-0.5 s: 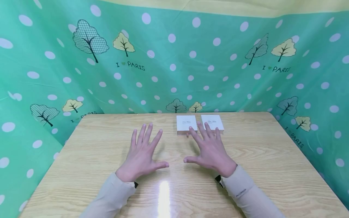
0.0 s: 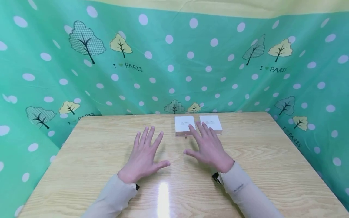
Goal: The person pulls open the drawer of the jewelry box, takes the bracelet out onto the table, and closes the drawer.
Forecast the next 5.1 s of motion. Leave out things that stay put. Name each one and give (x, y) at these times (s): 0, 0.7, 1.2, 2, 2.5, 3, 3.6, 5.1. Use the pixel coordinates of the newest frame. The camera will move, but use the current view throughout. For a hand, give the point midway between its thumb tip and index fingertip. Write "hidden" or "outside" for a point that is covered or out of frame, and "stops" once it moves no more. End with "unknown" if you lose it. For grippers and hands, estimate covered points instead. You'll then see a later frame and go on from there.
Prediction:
left hand: (164, 148) (172, 136) (177, 130) (180, 125) (182, 124) (180, 123) (180, 123) (174, 124)
right hand: (185, 139) (187, 131) (188, 129) (186, 133) (186, 137) (185, 139) (185, 139) (178, 137)

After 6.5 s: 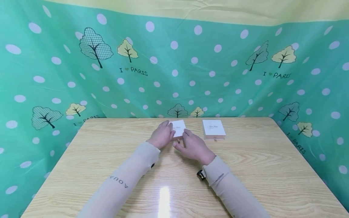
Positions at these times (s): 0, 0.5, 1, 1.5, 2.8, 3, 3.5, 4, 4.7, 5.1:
white square jewelry box with pink drawer: (177, 130) (175, 130) (176, 130) (173, 130) (166, 130) (165, 130) (162, 130) (160, 130) (156, 130) (155, 130)
left hand: (171, 128) (169, 128) (169, 128) (167, 128) (159, 128) (158, 128) (155, 128) (153, 128) (149, 128) (148, 128)
right hand: (176, 140) (175, 140) (174, 141) (172, 141) (164, 140) (163, 141) (160, 141) (158, 141) (155, 142) (154, 141)

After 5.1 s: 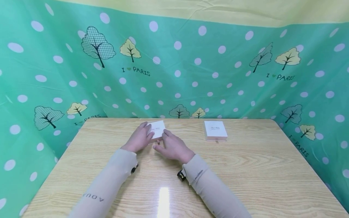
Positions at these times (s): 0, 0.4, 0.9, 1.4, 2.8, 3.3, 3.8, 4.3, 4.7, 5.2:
left hand: (149, 129) (147, 129) (146, 130) (146, 130) (146, 133) (147, 134) (146, 132) (146, 134) stops

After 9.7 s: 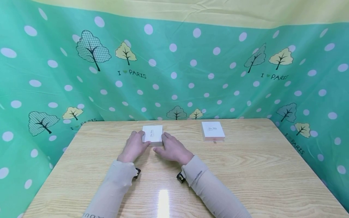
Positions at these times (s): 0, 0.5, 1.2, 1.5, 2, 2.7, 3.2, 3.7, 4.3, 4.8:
right hand: (156, 142) (156, 142) (155, 141) (155, 142) (155, 142) (161, 132) (162, 134) (161, 136) stops

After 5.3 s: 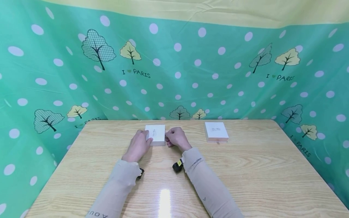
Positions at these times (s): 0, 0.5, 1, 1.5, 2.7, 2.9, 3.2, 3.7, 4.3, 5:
right hand: (163, 137) (163, 137) (164, 137) (165, 136) (167, 136) (167, 136) (167, 136) (168, 136) stops

